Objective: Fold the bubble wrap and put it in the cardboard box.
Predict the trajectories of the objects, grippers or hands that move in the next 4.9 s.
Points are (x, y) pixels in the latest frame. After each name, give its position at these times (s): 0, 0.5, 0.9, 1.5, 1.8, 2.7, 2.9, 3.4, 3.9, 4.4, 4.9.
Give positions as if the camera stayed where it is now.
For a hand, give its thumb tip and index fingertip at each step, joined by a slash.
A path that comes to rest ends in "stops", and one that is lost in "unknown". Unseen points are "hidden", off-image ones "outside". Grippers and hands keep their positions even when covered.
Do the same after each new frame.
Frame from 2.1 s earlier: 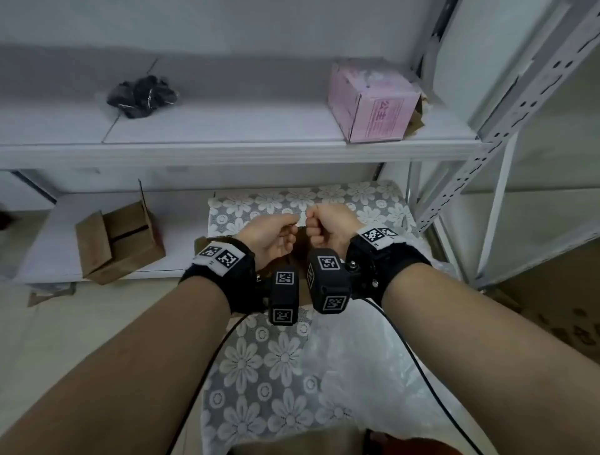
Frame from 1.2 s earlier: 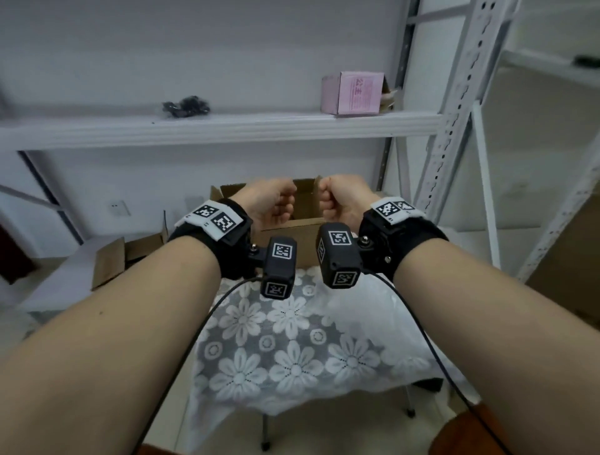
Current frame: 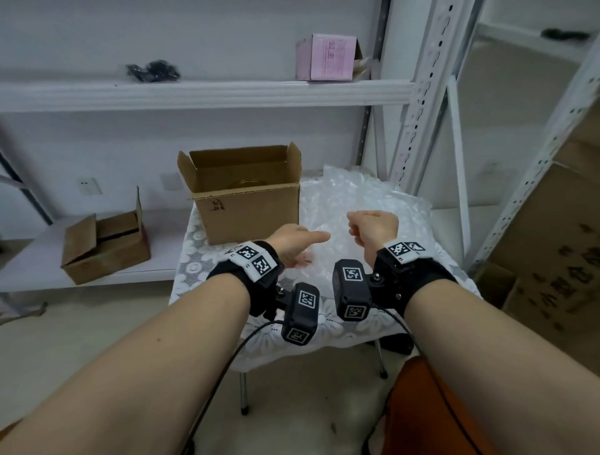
clear bubble wrap sheet: (352, 220) (346, 215) (337, 221) (325, 211) (274, 203) (248, 233) (247, 235) (248, 236) (247, 226) (244, 227) (243, 241)
left hand: (332, 235)/(317, 238) (318, 229)/(321, 227) (311, 238)/(313, 237) (261, 238)/(278, 238) (222, 250)/(228, 241) (190, 255)/(194, 256) (245, 273)/(237, 271) (253, 348)/(253, 289) (235, 313)/(240, 275) (211, 281)/(201, 292) (191, 284)/(179, 272)
right hand: (349, 218)/(351, 218) (350, 223)/(360, 216) (320, 239)/(326, 225) (340, 183)/(338, 199) (291, 222)/(295, 222) (260, 309)/(258, 278) (261, 309)/(259, 277) (283, 341)/(267, 290) (301, 281)/(305, 286) (312, 269)/(319, 268) (302, 245)/(302, 254)

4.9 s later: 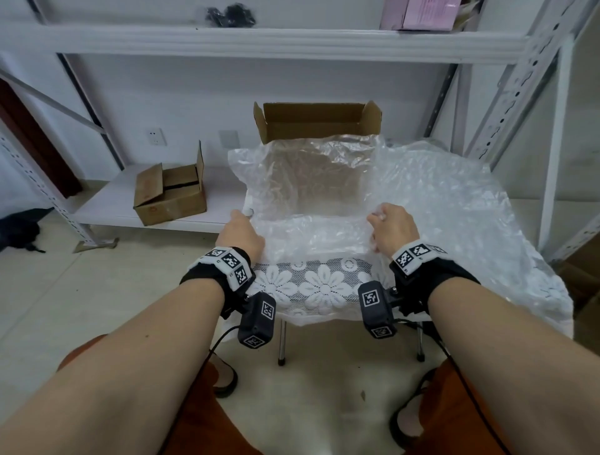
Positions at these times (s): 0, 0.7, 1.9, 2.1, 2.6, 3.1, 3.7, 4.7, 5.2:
clear bubble wrap sheet: (311, 202) (314, 210) (312, 220) (312, 218) (311, 208) (313, 220) (311, 238) (305, 248) (306, 251)
left hand: (258, 237)/(246, 224) (317, 253)/(317, 231) (322, 287)/(300, 238) (312, 288)/(289, 241) (274, 246)/(275, 239) (250, 214)/(250, 222) (245, 225)/(241, 230) (316, 262)/(314, 230) (315, 260)/(296, 230)
right hand: (371, 213)/(370, 223) (374, 212)/(378, 226) (326, 281)/(340, 236) (346, 276)/(350, 240) (361, 224)/(373, 236) (378, 211)/(383, 212) (369, 213)/(375, 222) (321, 233)/(307, 199) (315, 252)/(327, 229)

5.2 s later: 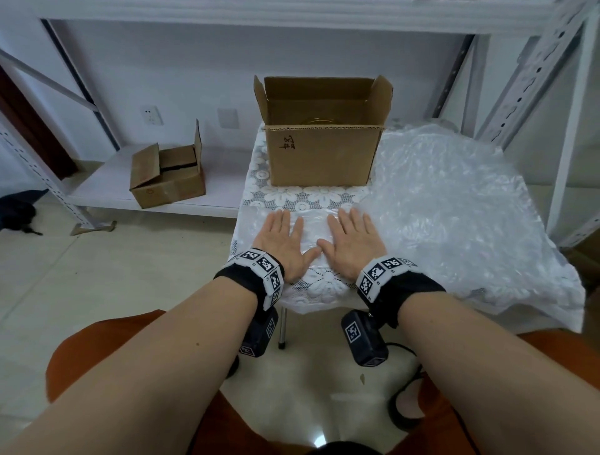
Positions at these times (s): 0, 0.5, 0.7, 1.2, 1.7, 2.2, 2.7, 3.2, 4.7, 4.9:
clear bubble wrap sheet: (309, 236) (297, 236) (286, 238) (289, 238) (306, 230) (326, 242) (339, 234) (322, 243) stops
left hand: (318, 245)/(299, 215) (283, 233)/(245, 196) (278, 237)/(239, 215) (278, 233)/(244, 223) (313, 233)/(295, 210) (297, 260)/(311, 207) (331, 253)/(318, 216) (324, 254)/(315, 216) (345, 277)/(336, 224) (347, 283)/(336, 225)
right hand: (319, 238)/(331, 213) (310, 240)/(317, 210) (281, 252)/(282, 222) (288, 247)/(286, 223) (290, 258)/(293, 236) (336, 225)/(324, 226) (377, 226)/(379, 194) (329, 241)/(331, 207) (332, 246)/(340, 248) (332, 250)/(338, 248)

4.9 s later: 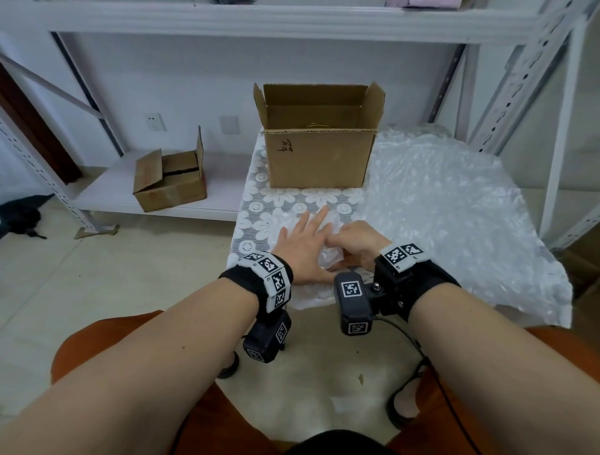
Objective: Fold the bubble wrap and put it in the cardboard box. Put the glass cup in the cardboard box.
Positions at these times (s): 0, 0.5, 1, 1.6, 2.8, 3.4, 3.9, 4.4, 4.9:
clear bubble wrap sheet: (319, 239) (315, 214) (305, 160) (306, 71) (293, 98) (306, 110) (309, 102) (314, 104) (303, 100)
amber glass cup: (319, 127) (319, 127) (319, 127) hidden hidden (345, 65) (355, 21) (346, 33) (330, 64)
left hand: (342, 279)/(332, 225) (311, 216)/(323, 201) (305, 141)/(310, 158) (290, 60)/(301, 87) (269, 91)/(274, 99) (290, 102)/(286, 108) (289, 110)/(288, 117) (301, 104)/(299, 109) (304, 111)/(305, 117)
right hand: (327, 248)/(333, 245) (320, 198)/(315, 212) (308, 161)/(327, 156) (315, 80)/(329, 57) (328, 136)/(332, 139) (345, 77)/(353, 76) (365, 31)/(374, 33) (355, 42)/(365, 43) (331, 76)/(341, 79)

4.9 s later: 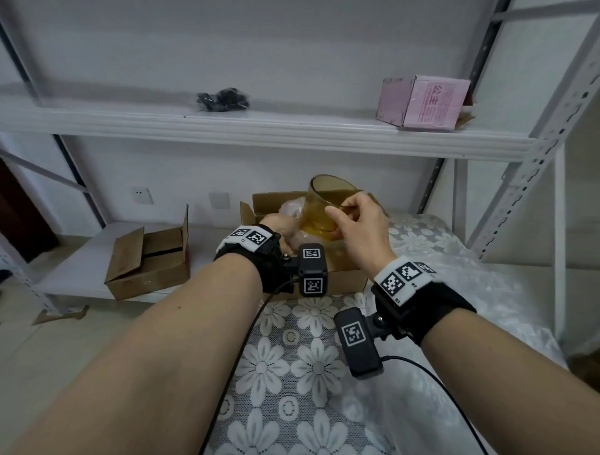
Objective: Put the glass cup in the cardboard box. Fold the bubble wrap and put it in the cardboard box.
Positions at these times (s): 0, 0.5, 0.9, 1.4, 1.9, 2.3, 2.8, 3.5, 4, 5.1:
clear bubble wrap sheet: (295, 214) (298, 227) hidden hidden hidden hidden hidden hidden hidden hidden
amber glass cup: (327, 206) (325, 213) (317, 223) (312, 235) (310, 235) (313, 236) (300, 241) stops
clear bubble wrap sheet: (441, 361) (441, 361) (441, 361) (441, 361) (441, 361) (441, 361) (441, 361) (441, 361) (441, 361) (398, 336)
left hand: (297, 228)/(297, 228) (298, 235)/(288, 212) (294, 244)/(288, 250) (298, 247)/(295, 256) (305, 249)/(297, 261) (291, 241)/(292, 241) (301, 247)/(306, 244) (381, 263)/(372, 267) (405, 393)/(377, 414) (307, 349)/(302, 330)
right hand: (327, 204)/(338, 207) (325, 213)/(335, 215) (313, 222)/(325, 223) (308, 244)/(320, 246) (302, 250)/(317, 255) (316, 238)/(327, 237) (330, 237)/(329, 246) (382, 246)/(393, 264) (422, 310)/(433, 348) outside/(323, 375)

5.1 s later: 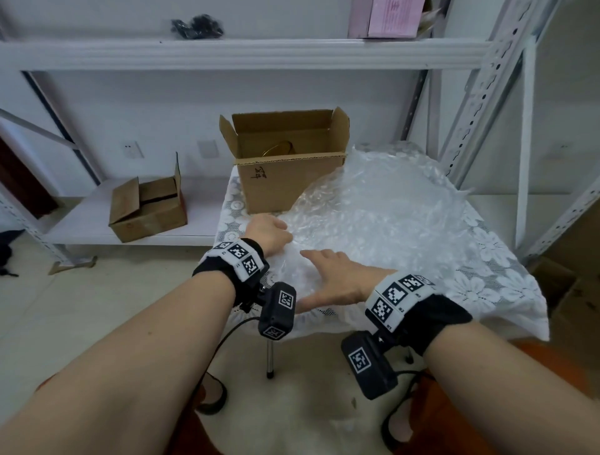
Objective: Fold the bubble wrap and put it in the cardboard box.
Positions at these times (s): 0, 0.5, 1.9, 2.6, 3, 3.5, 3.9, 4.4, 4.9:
clear bubble wrap sheet: (366, 225) (390, 221) (322, 201) (321, 206) (318, 208) (318, 211) (314, 194) (314, 196) (323, 197)
left hand: (288, 234)/(284, 224) (311, 254)/(329, 260) (293, 269)/(291, 272) (271, 254)/(264, 262) (262, 248)/(263, 243) (317, 275)/(316, 249) (288, 221)/(292, 233) (301, 231)/(302, 232) (320, 248)/(314, 230)
right hand: (292, 308)/(301, 250) (315, 297)/(307, 246) (341, 271)/(317, 261) (347, 255)/(351, 258) (363, 254)/(367, 261) (352, 248)/(356, 255) (328, 231)/(340, 247) (355, 269)/(339, 251) (412, 252)/(408, 252)

